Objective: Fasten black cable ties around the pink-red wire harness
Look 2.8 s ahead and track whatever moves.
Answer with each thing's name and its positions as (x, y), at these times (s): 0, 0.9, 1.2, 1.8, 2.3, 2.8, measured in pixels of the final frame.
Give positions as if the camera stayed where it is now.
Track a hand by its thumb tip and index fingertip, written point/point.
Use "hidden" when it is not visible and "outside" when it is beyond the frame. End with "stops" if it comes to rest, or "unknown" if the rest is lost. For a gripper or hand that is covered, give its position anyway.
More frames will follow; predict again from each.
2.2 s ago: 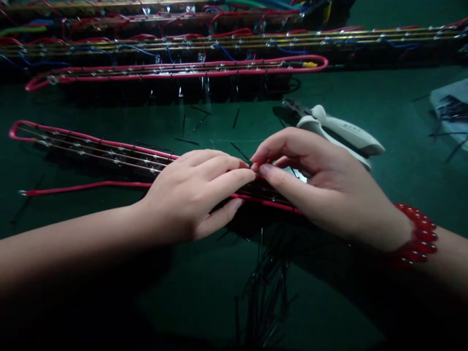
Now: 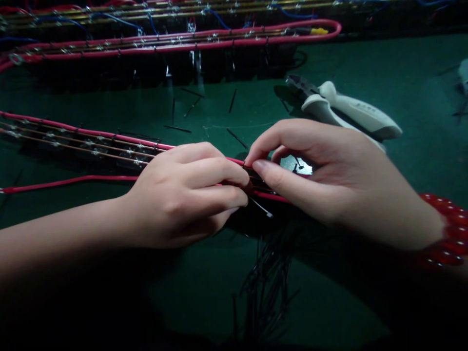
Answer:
black cable tie: (260, 206) (255, 211) (253, 212) (251, 211) (255, 195) (257, 180)
left hand: (231, 202)/(241, 204) (232, 203)/(238, 207) (231, 205)/(239, 206) (233, 207)/(240, 205) (232, 204)/(242, 201) (232, 198)/(251, 192)
right hand: (253, 164)/(252, 171) (256, 164)/(253, 174) (255, 166)/(253, 173) (255, 165)/(252, 172) (257, 166)/(252, 171) (261, 174)/(247, 174)

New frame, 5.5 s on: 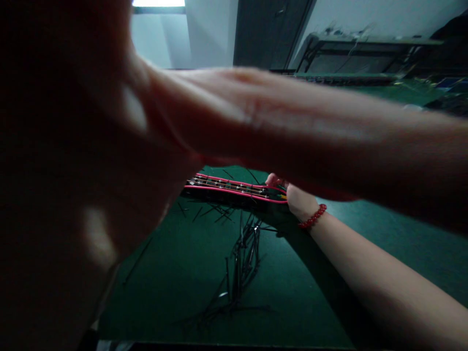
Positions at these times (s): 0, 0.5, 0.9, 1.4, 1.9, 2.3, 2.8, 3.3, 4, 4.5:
pink-red wire harness on black strip: (196, 185) (182, 187) (184, 189) (181, 184) stops
white-handled cutting pliers: (268, 165) (268, 165) (268, 165) (274, 168) (275, 168) (273, 168) (275, 159) (280, 175) (282, 214) (283, 221)
right hand: (273, 168)/(266, 170) (272, 171)/(266, 170) (268, 176)/(266, 173) (278, 172)/(280, 163) (281, 173)/(284, 164) (281, 171)/(283, 162) (274, 169)/(275, 161) (284, 192)/(286, 189) (290, 230)/(292, 231) (288, 233)/(291, 234)

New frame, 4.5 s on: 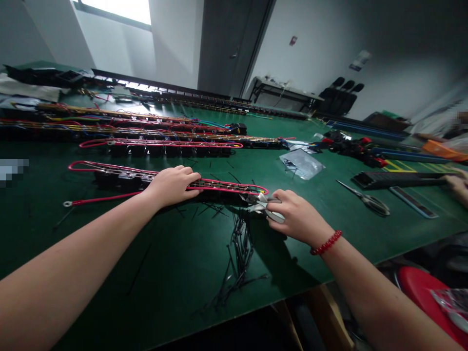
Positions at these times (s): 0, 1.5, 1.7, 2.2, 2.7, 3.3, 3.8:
white-handled cutting pliers: (265, 208) (262, 207) (264, 208) (284, 178) (270, 176) (272, 175) (274, 174)
black cable tie: hidden hidden hidden hidden hidden (257, 171) (241, 170)
right hand: (270, 216)/(272, 217) (265, 219)/(265, 218) (267, 216)/(263, 208) (283, 189)/(287, 182) (264, 176)/(265, 178) (254, 171)/(258, 173) (243, 160)/(243, 161)

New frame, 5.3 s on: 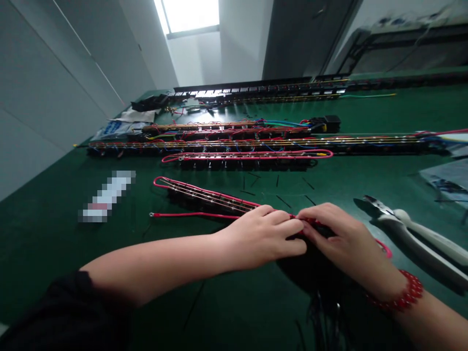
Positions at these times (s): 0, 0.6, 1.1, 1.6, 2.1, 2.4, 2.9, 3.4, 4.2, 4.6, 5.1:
pink-red wire harness on black strip: (249, 214) (244, 212) (240, 212) (243, 212) (244, 212) (243, 211) (244, 211) (244, 211) (247, 211) (241, 204) (238, 203)
black cable tie: (304, 226) (301, 226) (300, 226) (299, 225) (297, 227) (296, 227) (296, 226) (298, 226) (301, 228) (303, 238) (289, 220)
left hand: (288, 241)/(297, 241) (285, 236)/(296, 236) (286, 234)/(296, 238) (300, 232)/(293, 234) (296, 231)/(287, 234) (297, 230)/(287, 235) (300, 231)/(286, 231) (299, 230)/(295, 227) (296, 231)/(298, 231) (291, 217)/(289, 218) (287, 215)/(289, 218)
right hand: (301, 222)/(297, 223) (304, 220)/(297, 223) (304, 220)/(294, 222) (305, 225)/(301, 226) (304, 230)/(298, 230) (303, 231)/(297, 231) (303, 231)/(299, 232) (303, 231)/(301, 234) (307, 239)/(305, 245) (305, 245)/(305, 237) (294, 225)/(290, 229)

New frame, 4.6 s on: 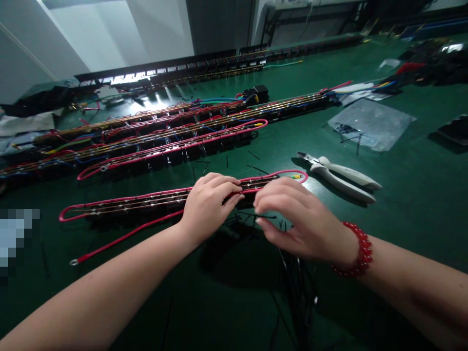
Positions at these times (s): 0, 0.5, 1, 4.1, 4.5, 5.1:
pink-red wire harness on black strip: (186, 200) (185, 200) (189, 199) (196, 201) (186, 204) (198, 203)
black cable tie: (252, 214) (242, 197) (240, 198) hidden hidden hidden
left hand: (243, 193)/(242, 194) (240, 192)/(242, 194) (232, 194)/(241, 187) (194, 207)/(195, 189) (199, 209)/(201, 189) (196, 206)/(202, 187)
right hand: (256, 219)/(253, 212) (245, 201)/(243, 206) (243, 204)/(241, 210) unknown

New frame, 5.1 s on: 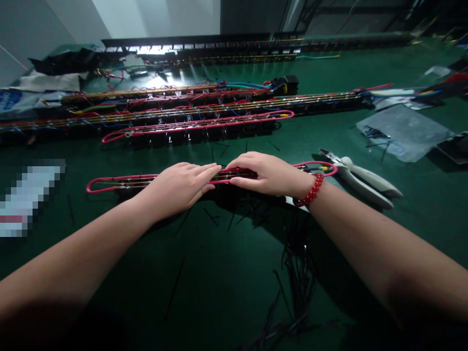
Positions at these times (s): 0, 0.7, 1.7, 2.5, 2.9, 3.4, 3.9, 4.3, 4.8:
pink-red wire harness on black strip: (216, 181) (216, 181) (218, 185) (226, 181) stops
left hand: (214, 184)/(220, 168) (190, 188)/(197, 172) (207, 192)/(209, 180) (211, 185)/(211, 171) (212, 185)/(211, 170) (210, 187)/(210, 170) (201, 207)/(201, 212) (205, 217)/(202, 217) (187, 206)/(184, 211)
right hand: (229, 182)/(225, 173) (232, 184)/(232, 175) (233, 189)/(239, 180) (233, 183)/(234, 176) stops

